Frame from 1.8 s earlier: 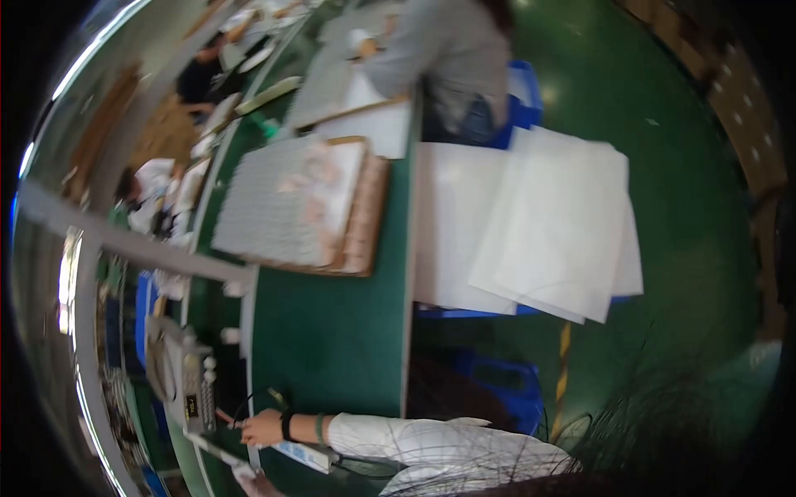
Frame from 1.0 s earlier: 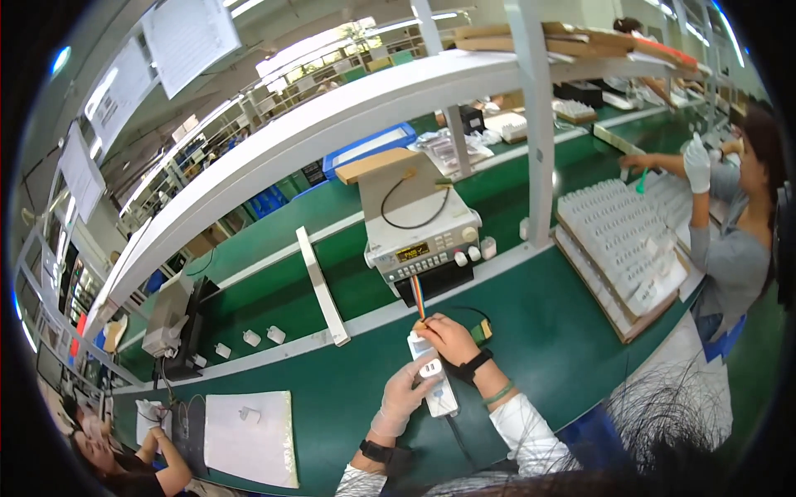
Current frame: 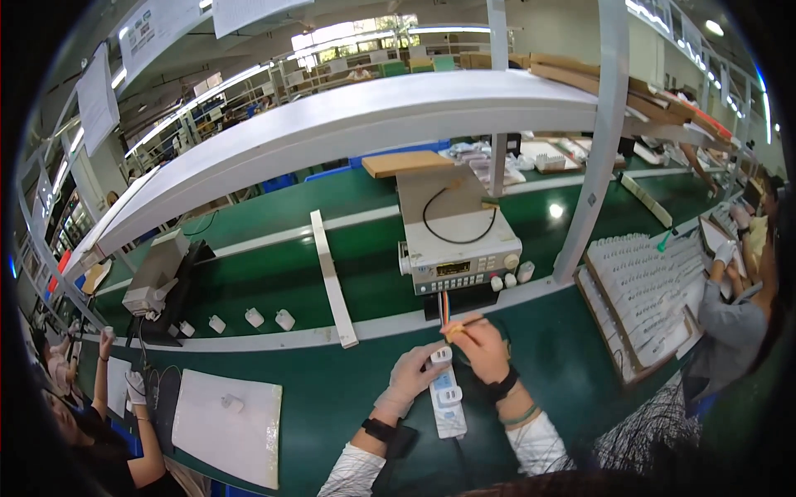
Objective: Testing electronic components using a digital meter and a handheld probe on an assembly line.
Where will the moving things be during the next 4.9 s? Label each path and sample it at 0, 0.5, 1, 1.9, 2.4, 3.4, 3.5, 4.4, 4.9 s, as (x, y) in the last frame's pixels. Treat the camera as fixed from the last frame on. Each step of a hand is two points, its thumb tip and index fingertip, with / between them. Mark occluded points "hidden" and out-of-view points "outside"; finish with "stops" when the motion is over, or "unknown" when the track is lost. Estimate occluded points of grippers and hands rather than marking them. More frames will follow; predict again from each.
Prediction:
test probe cable with yellow plug: (453, 331) (453, 390) (456, 390) (448, 391) (442, 388) (444, 350) (447, 348) (447, 346) (441, 348)
white USB charger: (440, 355) (440, 357) (383, 308) (390, 306) (390, 306) hidden hidden hidden hidden
white USB charger: (449, 395) (449, 395) (449, 395) (449, 395) (449, 395) (416, 356) (393, 318) (408, 296) (408, 296)
white USB charger: (285, 319) (285, 319) (285, 319) (428, 350) (438, 357) stops
white USB charger: (254, 318) (254, 318) (254, 318) (254, 318) (254, 318) (254, 318) (254, 318) (347, 318) (452, 395)
left hand: (445, 365)/(441, 341) (442, 365)/(440, 343) (382, 307)/(382, 300) (430, 359)/(429, 346) (431, 375)/(424, 353) (428, 372)/(418, 346) (405, 331)/(396, 304) (357, 329)/(349, 311) (444, 409)/(454, 381)
right hand: (452, 335)/(446, 329) (450, 398)/(448, 390) (455, 397)/(451, 393) (447, 399)/(442, 390) (444, 397)/(440, 385) (444, 356)/(441, 350) (445, 355)/(444, 349) (448, 354)/(446, 348) (439, 356)/(436, 347)

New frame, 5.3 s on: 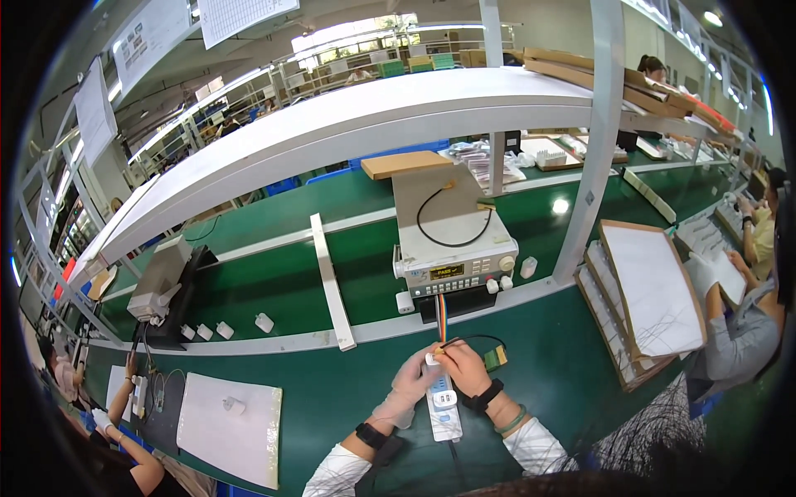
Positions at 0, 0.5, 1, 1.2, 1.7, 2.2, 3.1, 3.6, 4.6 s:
test probe cable with yellow plug: (439, 350) (459, 384) (452, 393) (455, 394) (452, 397) (446, 396) (450, 395) (447, 346) (436, 354)
white USB charger: (434, 359) (434, 355) (360, 296) (361, 302) (383, 296) (383, 296) (383, 296) (383, 296) hidden
white USB charger: (444, 399) (444, 399) (444, 399) (444, 399) (444, 399) (444, 399) (444, 399) (450, 399) (381, 306)
white USB charger: (264, 323) (264, 323) (264, 323) (264, 323) (340, 337) (417, 345) (434, 361) stops
left hand: (442, 367)/(438, 344) (444, 366)/(442, 345) (381, 300)/(367, 276) (375, 308)/(372, 289) (289, 326)/(287, 316) (426, 351)/(417, 332) (432, 389)/(429, 362) (452, 412)/(454, 391) (263, 335)/(263, 335)
right hand: (436, 358)/(436, 348) (456, 389)/(450, 385) (449, 403)/(446, 395) (452, 401)/(449, 393) (448, 401)/(445, 394) (446, 403)/(441, 394) (448, 401)/(445, 394) (444, 355)/(441, 350) (435, 358)/(431, 352)

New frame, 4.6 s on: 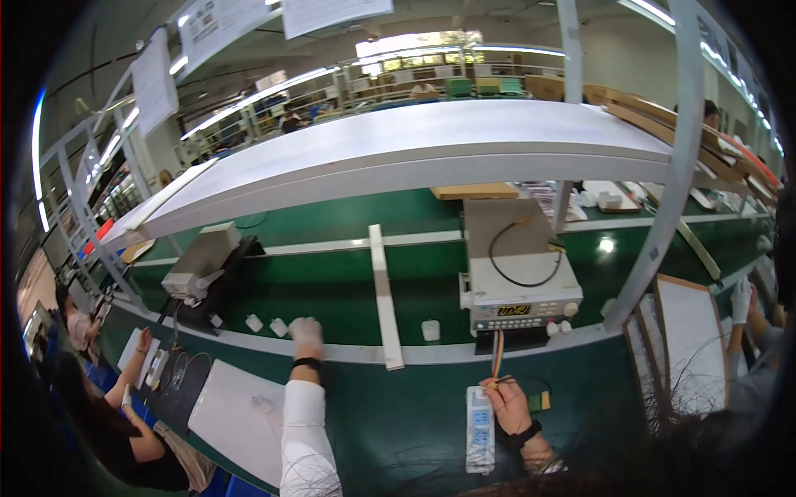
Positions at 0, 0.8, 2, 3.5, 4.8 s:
test probe cable with yellow plug: (490, 385) (494, 379) (499, 416) (496, 426) (500, 379)
white USB charger: (481, 394) (481, 394) (490, 388) (472, 330) (472, 330)
white USB charger: (279, 327) (279, 327) (279, 327) (447, 364) (488, 392)
left hand: (313, 334)/(313, 335) (486, 425)/(491, 408) (489, 398)/(490, 379) (450, 375)/(451, 355) (495, 441)/(504, 422)
right hand: (488, 390)/(485, 383) (490, 386)/(488, 379) (498, 422)/(496, 419) (491, 433)/(492, 423) (497, 386)/(495, 381)

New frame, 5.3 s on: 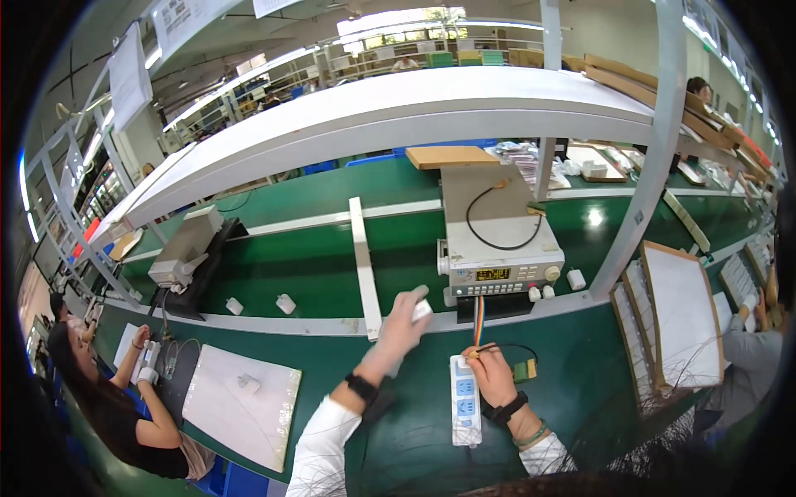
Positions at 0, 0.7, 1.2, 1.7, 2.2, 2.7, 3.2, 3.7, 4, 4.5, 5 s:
test probe cable with yellow plug: (471, 354) (469, 360) (472, 357) (469, 356) (469, 358) (483, 399) (475, 403) (473, 400) (473, 403) hidden hidden
white USB charger: (420, 309) (431, 297) (431, 297) (431, 297) (431, 297) (431, 297) hidden hidden hidden hidden hidden
white USB charger: (463, 364) (463, 364) (463, 364) (463, 364) (463, 366) (465, 361) (421, 296) (411, 307) stops
white USB charger: (285, 304) (372, 341) (418, 356) (474, 401) (467, 406) stops
left hand: (430, 313)/(423, 290) (283, 312)/(281, 309) (427, 378)/(427, 354) (468, 419)/(478, 395) (470, 375)/(471, 349) (472, 375)/(475, 349) (425, 306)/(418, 277) (421, 297)/(407, 270) (445, 326)/(432, 292) (483, 360)/(466, 319) (485, 363)/(474, 316)
right hand: (469, 361)/(467, 356) (468, 366)/(463, 359) (469, 362)/(466, 356) (468, 362)/(465, 355) (470, 361)/(467, 355) (482, 401)/(478, 398) (470, 410)/(468, 400) (467, 413)/(468, 400) (502, 426)/(510, 414) (450, 408)/(464, 397) (438, 414)/(448, 406)

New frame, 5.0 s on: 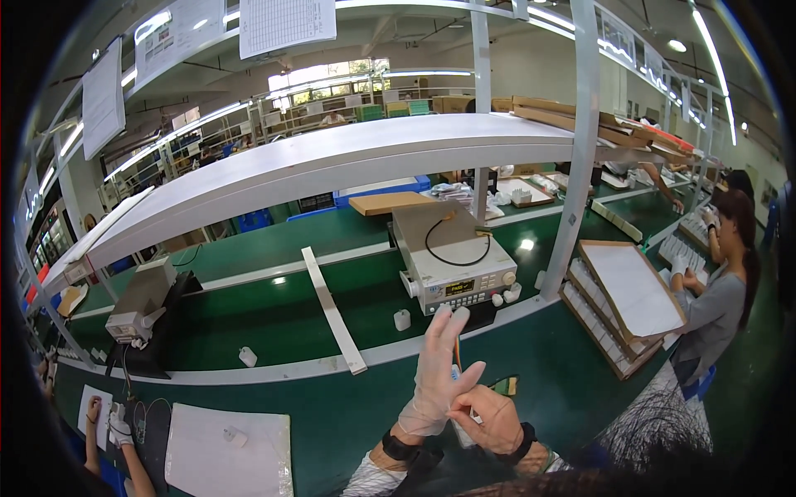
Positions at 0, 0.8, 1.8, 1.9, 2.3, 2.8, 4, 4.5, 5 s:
left hand: (478, 357)/(461, 317) (505, 446)/(530, 377) (392, 375)/(409, 314) (393, 372)/(410, 311) (378, 348)/(384, 307) (376, 345)/(381, 319) (412, 337)/(393, 313) (395, 341)/(388, 324) (447, 338)/(452, 325)
right hand: (449, 414)/(456, 405) (483, 429)/(462, 369) (450, 406)/(452, 393) (448, 406)/(450, 394) (442, 419)/(449, 401) (428, 438)/(424, 427) (434, 423)/(440, 410) (431, 436)/(425, 425) (443, 428)/(439, 421)

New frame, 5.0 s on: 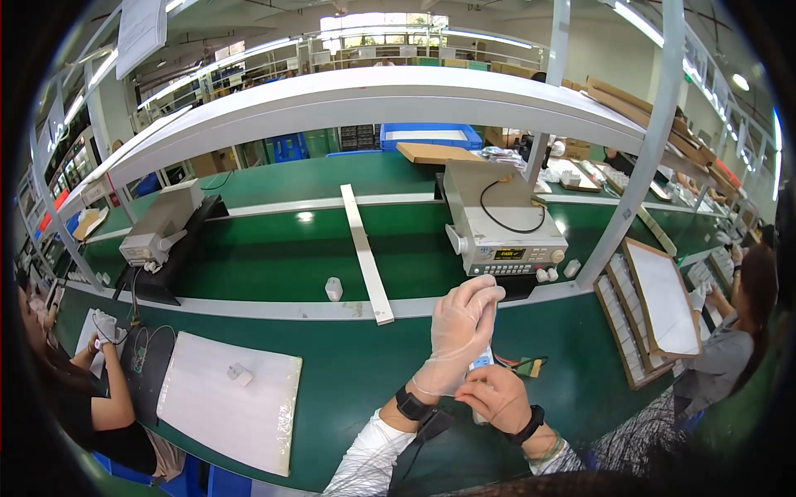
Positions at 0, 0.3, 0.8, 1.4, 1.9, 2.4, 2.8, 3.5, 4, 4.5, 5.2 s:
white USB charger: (333, 290) (333, 290) (333, 290) (333, 290) (333, 290) (333, 290) (333, 290) (347, 283) (352, 281) (483, 329) (495, 338)
left hand: (488, 304)/(497, 291) (488, 308)/(493, 298) (497, 324)/(496, 304) (498, 321)/(490, 287) (459, 280)/(472, 265) (419, 277)/(440, 267) (428, 278)/(440, 275) (382, 299)/(392, 282) (346, 291)/(345, 269) (469, 343)/(466, 320) (476, 353)/(480, 329)
right hand: (462, 398)/(460, 390) (468, 389)/(470, 382) (465, 370)/(467, 361) (459, 371)/(461, 365) (447, 399)/(445, 391) (447, 372)/(450, 361) (439, 395)/(438, 385) (517, 392)/(508, 388) (514, 382)/(504, 383) stops

